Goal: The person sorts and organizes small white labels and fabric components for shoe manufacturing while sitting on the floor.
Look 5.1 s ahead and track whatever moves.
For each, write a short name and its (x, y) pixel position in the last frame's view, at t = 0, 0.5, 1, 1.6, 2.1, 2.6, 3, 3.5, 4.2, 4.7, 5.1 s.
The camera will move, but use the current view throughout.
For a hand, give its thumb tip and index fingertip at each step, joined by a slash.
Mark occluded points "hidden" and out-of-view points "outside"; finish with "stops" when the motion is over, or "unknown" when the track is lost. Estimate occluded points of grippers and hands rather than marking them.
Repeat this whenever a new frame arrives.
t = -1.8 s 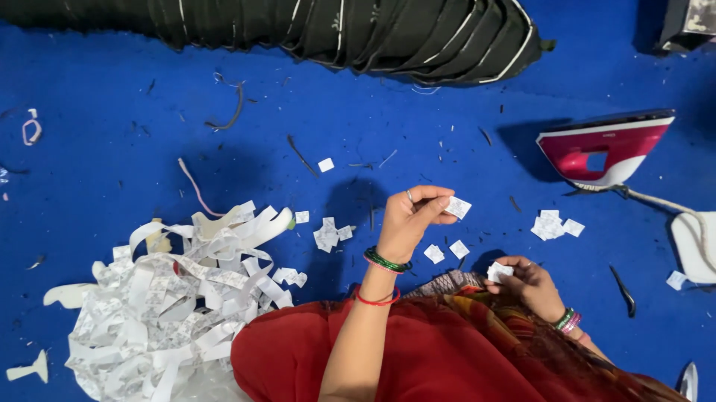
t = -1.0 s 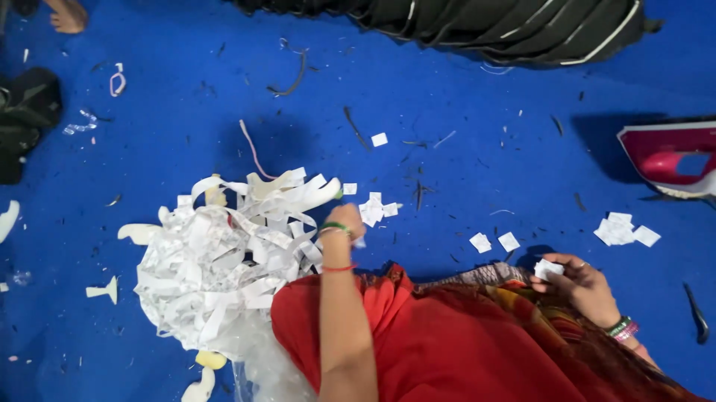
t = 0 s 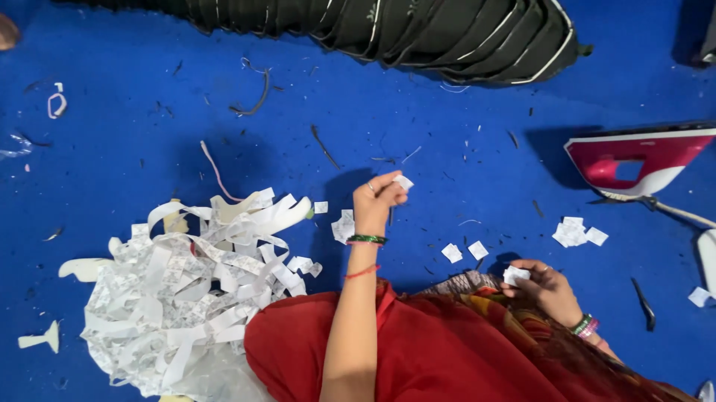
small white label: (403, 182) (465, 209) (338, 253) hidden hidden hidden hidden hidden hidden hidden hidden
small white label: (365, 227) (365, 227) (365, 227) (364, 232) (457, 242) (479, 261) stops
small white label: hidden hidden hidden hidden hidden hidden (351, 222) (375, 209) hidden hidden hidden
left hand: (395, 184)/(397, 173) (451, 207)/(455, 194) (332, 233)/(330, 229) (364, 233)/(354, 229) (453, 238)/(459, 232) (349, 219)/(351, 217) (352, 226)/(342, 225) (368, 208)/(367, 204) (465, 197)/(468, 193) (359, 217)/(350, 220) (366, 212)/(357, 212)

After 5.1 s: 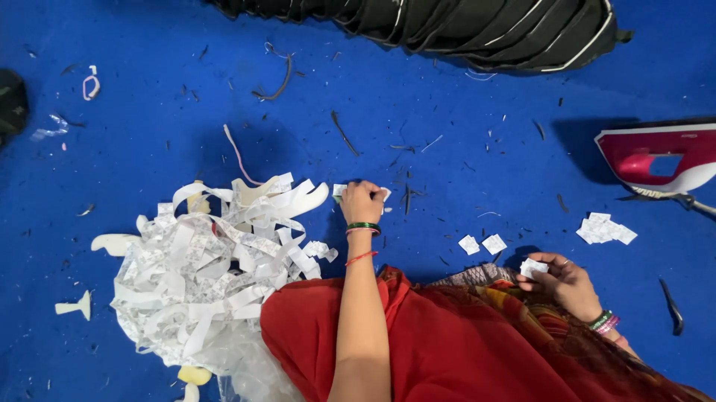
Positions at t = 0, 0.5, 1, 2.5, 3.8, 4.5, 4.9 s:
small white label: (385, 193) (407, 180) (510, 229) (591, 222) hidden hidden hidden
small white label: hidden hidden hidden hidden (518, 252) (590, 231) (574, 241)
left hand: (384, 191)/(375, 190) (398, 180)/(402, 172) (505, 220)/(513, 217) (587, 228)/(594, 220) (515, 248)/(518, 242) (583, 226)/(586, 218) (562, 233)/(566, 228)
right hand: (536, 270)/(530, 257) (535, 270)/(530, 257) (533, 270)/(527, 257) (530, 280)/(527, 272) (532, 274)/(526, 260) stops

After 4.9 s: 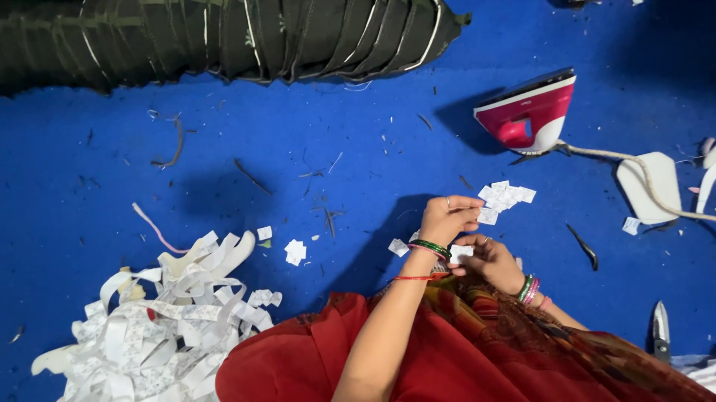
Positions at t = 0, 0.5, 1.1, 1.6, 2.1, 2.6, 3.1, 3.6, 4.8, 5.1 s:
small white label: (488, 216) (410, 243) hidden hidden hidden hidden hidden hidden hidden hidden
small white label: hidden hidden (322, 235) (356, 222) (361, 223) (378, 229) (418, 224) (505, 195) hidden hidden
small white label: hidden hidden hidden hidden (318, 242) (318, 242) (318, 242) (318, 242) (409, 221) (349, 227)
left hand: (476, 210)/(480, 204) (371, 227)/(378, 221) (313, 235)/(310, 235) (333, 223)/(338, 216) (355, 221)/(354, 217) (374, 222)/(377, 210) (410, 218)/(419, 211) (499, 195)/(510, 186) (403, 215)/(403, 212) (341, 223)/(346, 216)

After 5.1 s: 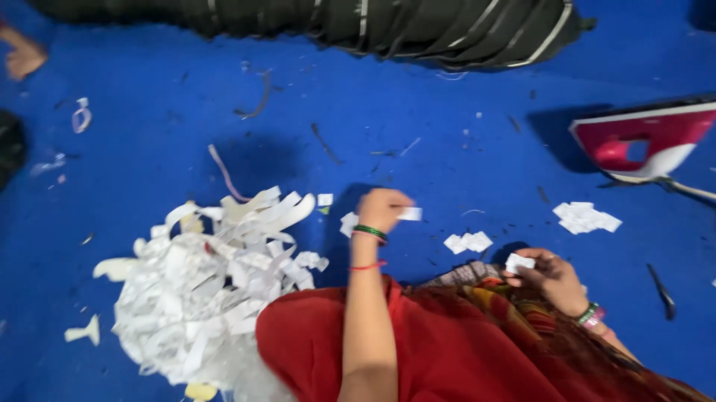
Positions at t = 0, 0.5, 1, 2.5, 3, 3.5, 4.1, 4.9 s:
small white label: (409, 213) (353, 217) (363, 205) (466, 238) (524, 254) hidden hidden hidden
small white label: hidden hidden hidden (365, 220) (365, 220) (365, 220) (401, 209) (562, 222)
left hand: (402, 207)/(408, 202) (361, 221)/(352, 211) (357, 204)/(358, 197) (462, 234)/(465, 228) (520, 247)/(523, 241) (419, 209)/(421, 202) (398, 209)/(396, 205) (555, 218)/(554, 213)

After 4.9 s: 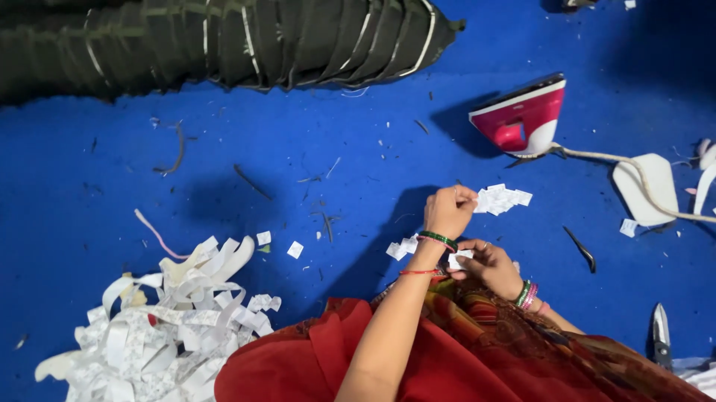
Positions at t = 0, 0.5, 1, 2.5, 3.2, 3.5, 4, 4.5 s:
stack of white labels: (460, 259) (455, 260) (456, 247) (465, 247) (460, 250) (455, 231) (459, 208) (487, 222)
small white label: (295, 249) (295, 249) (289, 244) (490, 186) (458, 208) (446, 189) stops
small white label: (264, 238) (264, 238) (264, 238) (264, 238) (264, 238) (264, 238) (291, 208) (450, 195)
left hand: (473, 201)/(472, 196) (460, 192)/(460, 182) (295, 248)/(280, 248) (484, 181)/(488, 173) (451, 205)/(455, 198) (300, 192)/(294, 186) (286, 214)/(284, 212) (437, 200)/(439, 185)
right hand: (461, 259)/(455, 248) (456, 262)/(448, 252) (459, 244)/(453, 238) (465, 247)/(460, 238) (464, 251)/(457, 242) (456, 231)/(451, 223) (466, 212)/(460, 203) (493, 221)/(486, 213)

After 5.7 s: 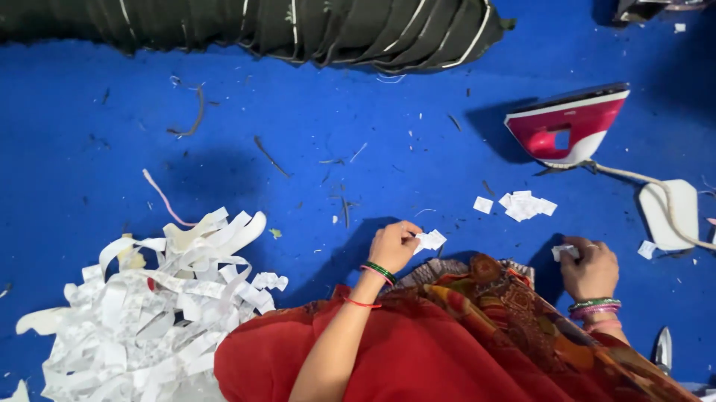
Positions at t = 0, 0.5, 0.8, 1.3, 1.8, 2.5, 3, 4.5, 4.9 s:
small white label: hidden hidden hidden hidden (156, 234) (195, 235) (176, 227) stops
short white label strip: hidden hidden hidden hidden hidden hidden hidden (166, 237) (176, 262)
tangle of white label ribbon: (151, 315) (151, 315) (151, 315) (54, 377) (44, 375) stops
left hand: (417, 240)/(418, 233) (415, 243)/(414, 228) (287, 239)/(275, 222) (188, 326)/(176, 321) (247, 267)/(248, 263) (254, 264)/(261, 262) (177, 291)/(164, 285) (167, 247)/(169, 245) (172, 272)/(175, 263)
right hand: (563, 252)/(567, 240) (445, 242)/(445, 225) (452, 230)/(451, 216) (426, 201)/(412, 195) (230, 206)/(217, 200) (281, 210)/(279, 193) (248, 267)/(236, 260) (163, 197)/(157, 215) (188, 237)/(175, 235)

